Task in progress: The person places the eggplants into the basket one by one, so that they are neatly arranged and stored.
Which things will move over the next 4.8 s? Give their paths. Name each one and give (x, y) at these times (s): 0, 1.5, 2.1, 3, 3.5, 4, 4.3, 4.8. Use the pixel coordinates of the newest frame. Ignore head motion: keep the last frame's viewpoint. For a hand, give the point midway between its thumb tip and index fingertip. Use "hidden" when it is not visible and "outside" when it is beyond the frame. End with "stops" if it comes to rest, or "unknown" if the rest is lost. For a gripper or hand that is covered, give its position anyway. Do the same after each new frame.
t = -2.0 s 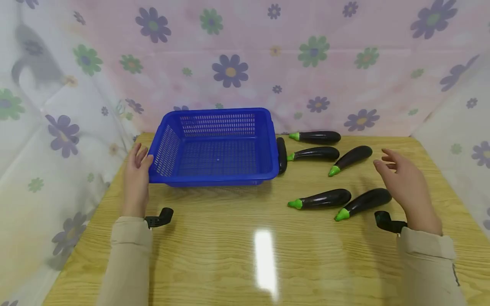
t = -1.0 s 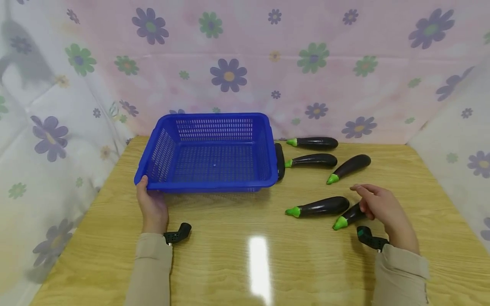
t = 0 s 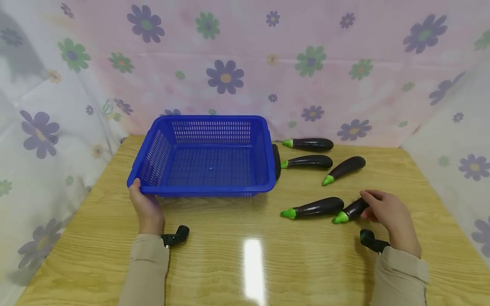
dark eggplant with green stem: (356, 208) (364, 176) (344, 157) (317, 144) (292, 141) (264, 154) (261, 155) (259, 159)
right hand: (366, 192) (373, 169) (357, 162) (334, 153) (312, 153) (285, 160) (281, 161) (277, 164)

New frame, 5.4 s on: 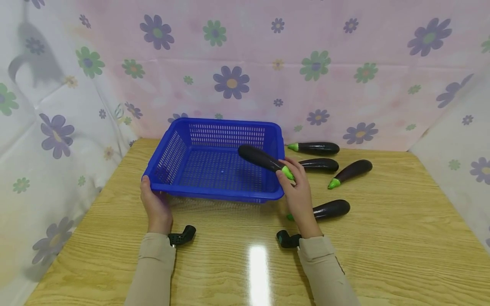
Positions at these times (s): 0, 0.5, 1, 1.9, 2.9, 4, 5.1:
dark eggplant with green stem: (265, 162) (264, 163) (264, 165) (264, 176) stops

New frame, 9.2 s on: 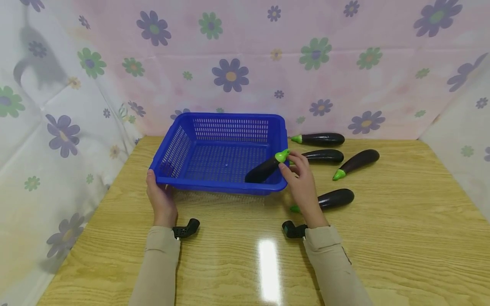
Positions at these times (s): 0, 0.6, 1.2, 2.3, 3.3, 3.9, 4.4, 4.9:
right hand: (286, 159) (286, 159) (286, 159) (286, 164) (286, 161) (293, 158) (298, 162) (290, 166)

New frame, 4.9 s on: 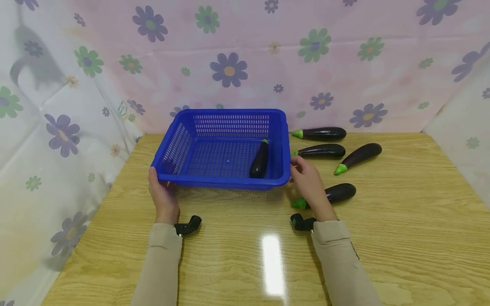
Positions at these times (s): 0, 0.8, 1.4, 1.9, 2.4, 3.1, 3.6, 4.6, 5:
right hand: (291, 162) (288, 168) stops

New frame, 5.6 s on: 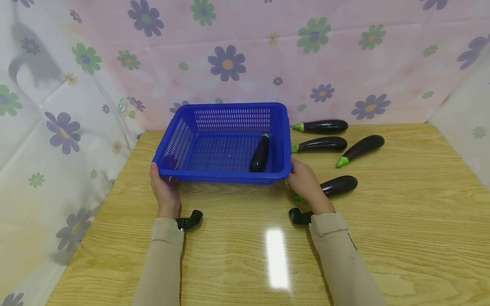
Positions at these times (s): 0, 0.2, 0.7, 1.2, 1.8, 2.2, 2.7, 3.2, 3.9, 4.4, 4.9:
right hand: (288, 167) (287, 167) (287, 168) (286, 167) (286, 169) (286, 169) (287, 169) (288, 166) (309, 155) (326, 151) (339, 159)

